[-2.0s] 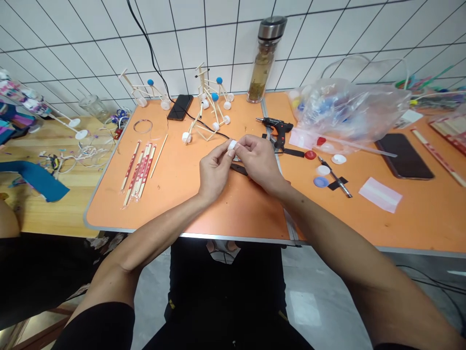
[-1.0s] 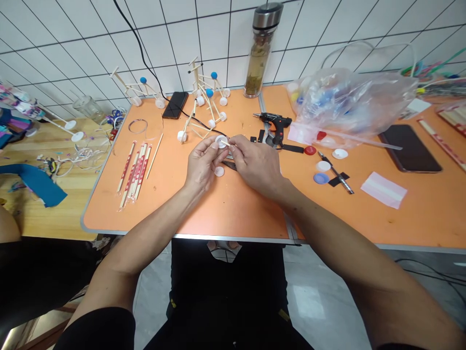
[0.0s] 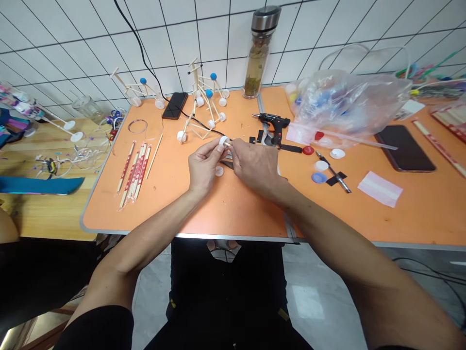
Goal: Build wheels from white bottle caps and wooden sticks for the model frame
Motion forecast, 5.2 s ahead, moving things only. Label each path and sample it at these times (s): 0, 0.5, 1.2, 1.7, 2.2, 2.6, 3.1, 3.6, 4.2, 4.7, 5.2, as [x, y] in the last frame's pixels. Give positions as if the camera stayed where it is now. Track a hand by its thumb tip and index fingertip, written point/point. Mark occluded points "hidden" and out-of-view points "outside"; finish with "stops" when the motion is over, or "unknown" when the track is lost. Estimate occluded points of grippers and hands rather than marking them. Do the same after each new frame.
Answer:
white bottle cap: [224, 142] [223, 143] [225, 143] [214, 136] [207, 131] [208, 133] [208, 134] [207, 134] [210, 136] [216, 138] [217, 139]
wooden axle stick: [228, 144] hidden hidden [229, 166] [228, 197] stops
purple thread snips: hidden hidden hidden hidden [240, 157] [238, 156] [235, 152] [234, 141] [222, 140] stops
left hand: [226, 142]/[223, 139] [226, 144]/[224, 141] [227, 145]/[225, 142] [213, 135]/[212, 133] [203, 131]/[202, 121] [205, 133]/[207, 121] [205, 134]/[208, 123] [204, 134]/[206, 126] [208, 135]/[210, 128] [215, 137]/[217, 133] [220, 140]/[218, 133]
right hand: [232, 148]/[232, 154] [229, 147]/[228, 156] [231, 149]/[230, 155] [232, 165]/[232, 171] [247, 154]/[245, 157] [243, 158]/[244, 157] [243, 158]/[241, 159] [237, 151]/[235, 152] [228, 148]/[230, 145] [229, 149]/[231, 149] [229, 149]/[228, 150]

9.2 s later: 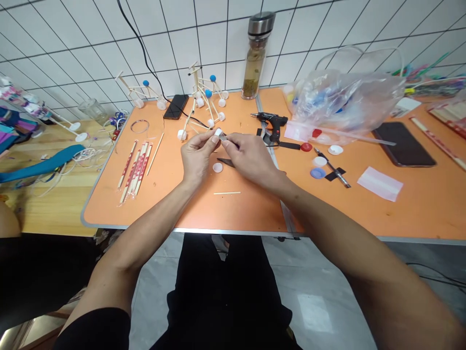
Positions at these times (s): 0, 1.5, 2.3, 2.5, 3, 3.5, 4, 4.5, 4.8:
white bottle cap: [218, 132] [218, 132] [196, 126] [198, 127] [204, 130] [217, 135] stops
wooden axle stick: [226, 193] [226, 193] [226, 193] [221, 194] [215, 164] [225, 139] stops
purple thread snips: [224, 137] [222, 138] [227, 154] [228, 159] stops
left hand: [221, 133]/[217, 131] [222, 133]/[217, 130] [192, 124]/[189, 117] [193, 124]/[191, 118] [201, 126]/[201, 125] [215, 132]/[215, 130] stops
right hand: [223, 141]/[223, 150] [222, 139]/[221, 150] [227, 172]/[228, 177] [229, 191]/[234, 195] [226, 164]/[224, 169] [231, 143]/[227, 142] [231, 143]/[228, 148] stops

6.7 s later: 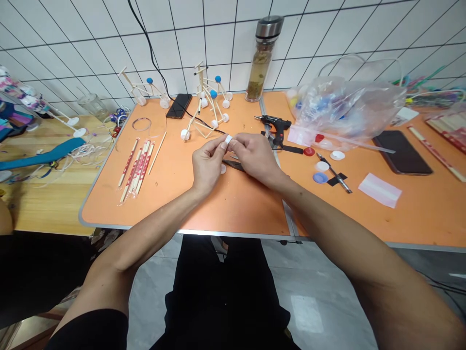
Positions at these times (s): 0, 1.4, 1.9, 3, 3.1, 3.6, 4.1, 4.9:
white bottle cap: [229, 141] [231, 145] [234, 145] [232, 145] [231, 145] [233, 145] [238, 154] [248, 148]
wooden axle stick: hidden hidden hidden hidden hidden [236, 132] [241, 140] [252, 136]
left hand: [227, 138]/[229, 136] [230, 138]/[232, 141] [234, 140]/[233, 145] [231, 144]/[234, 144] [230, 142]/[233, 142] [240, 149]/[233, 136] [245, 161]/[241, 137] [220, 168]/[218, 166]
right hand: [230, 141]/[228, 152] [226, 144]/[237, 158] [234, 144]/[239, 154] [231, 149]/[239, 158] [230, 149]/[238, 156] [235, 132]/[238, 142] [232, 143]/[239, 146] [239, 138]/[249, 138]

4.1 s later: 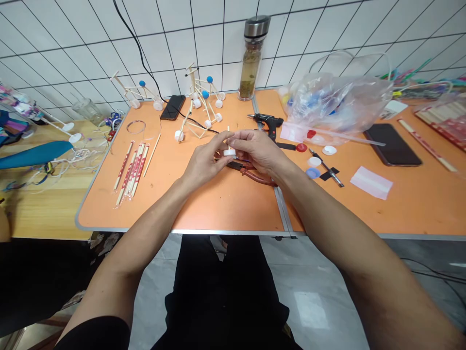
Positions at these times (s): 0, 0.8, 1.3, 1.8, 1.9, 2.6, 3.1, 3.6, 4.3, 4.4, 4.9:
white bottle cap: [229, 153] [239, 146] [240, 150] hidden hidden hidden [213, 200] stops
white bottle cap: [214, 167] [215, 164] [215, 145] [221, 142] [220, 142] [199, 128] [196, 128] [200, 131] [187, 125] stops
wooden axle stick: [229, 139] [240, 134] [225, 146] [226, 143] [226, 143] [222, 160] [205, 191] stops
purple thread snips: [227, 158] [227, 158] hidden hidden hidden hidden [231, 154] [235, 156] [207, 148] [201, 149] [235, 124]
left hand: [237, 160]/[233, 136] [215, 167]/[213, 165] [220, 155]/[220, 142] [228, 145]/[220, 137] [228, 145]/[219, 136] [204, 129]/[198, 127] [196, 131]/[193, 125] [199, 134]/[198, 126] [188, 128]/[185, 119] stops
right hand: [223, 142]/[231, 145] [230, 137]/[241, 137] [230, 148]/[228, 152] [230, 145]/[229, 151] [230, 146]/[229, 151] [227, 157]/[226, 162] [234, 153]/[234, 157] [242, 156]/[247, 159] [214, 152]/[213, 151] [209, 151]/[208, 151] [241, 130]/[239, 133]

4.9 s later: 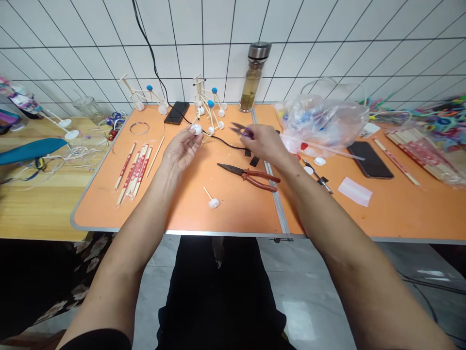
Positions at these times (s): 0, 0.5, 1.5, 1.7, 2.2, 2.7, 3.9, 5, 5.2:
white bottle cap: [196, 129] [208, 140] [210, 141] [212, 143] [215, 144] [217, 146] [218, 143] [217, 140] [219, 138]
purple thread snips: [242, 131] [264, 126] [225, 143] [222, 143] [224, 147] [224, 148] [224, 148] [222, 145] [223, 143]
left hand: [195, 131]/[192, 125] [209, 140]/[207, 135] [213, 143]/[210, 139] [217, 144]/[211, 140] [222, 145]/[214, 140] [224, 146]/[217, 143] [222, 141]/[217, 140] [221, 140]/[218, 137] [222, 139]/[217, 135]
right hand: [243, 138]/[241, 141] [266, 136]/[261, 135] [230, 148]/[227, 154] [228, 148]/[227, 154] [229, 153]/[230, 153] [230, 153]/[230, 156] [230, 153]/[229, 155] [226, 150]/[222, 152] [225, 147]/[219, 156]

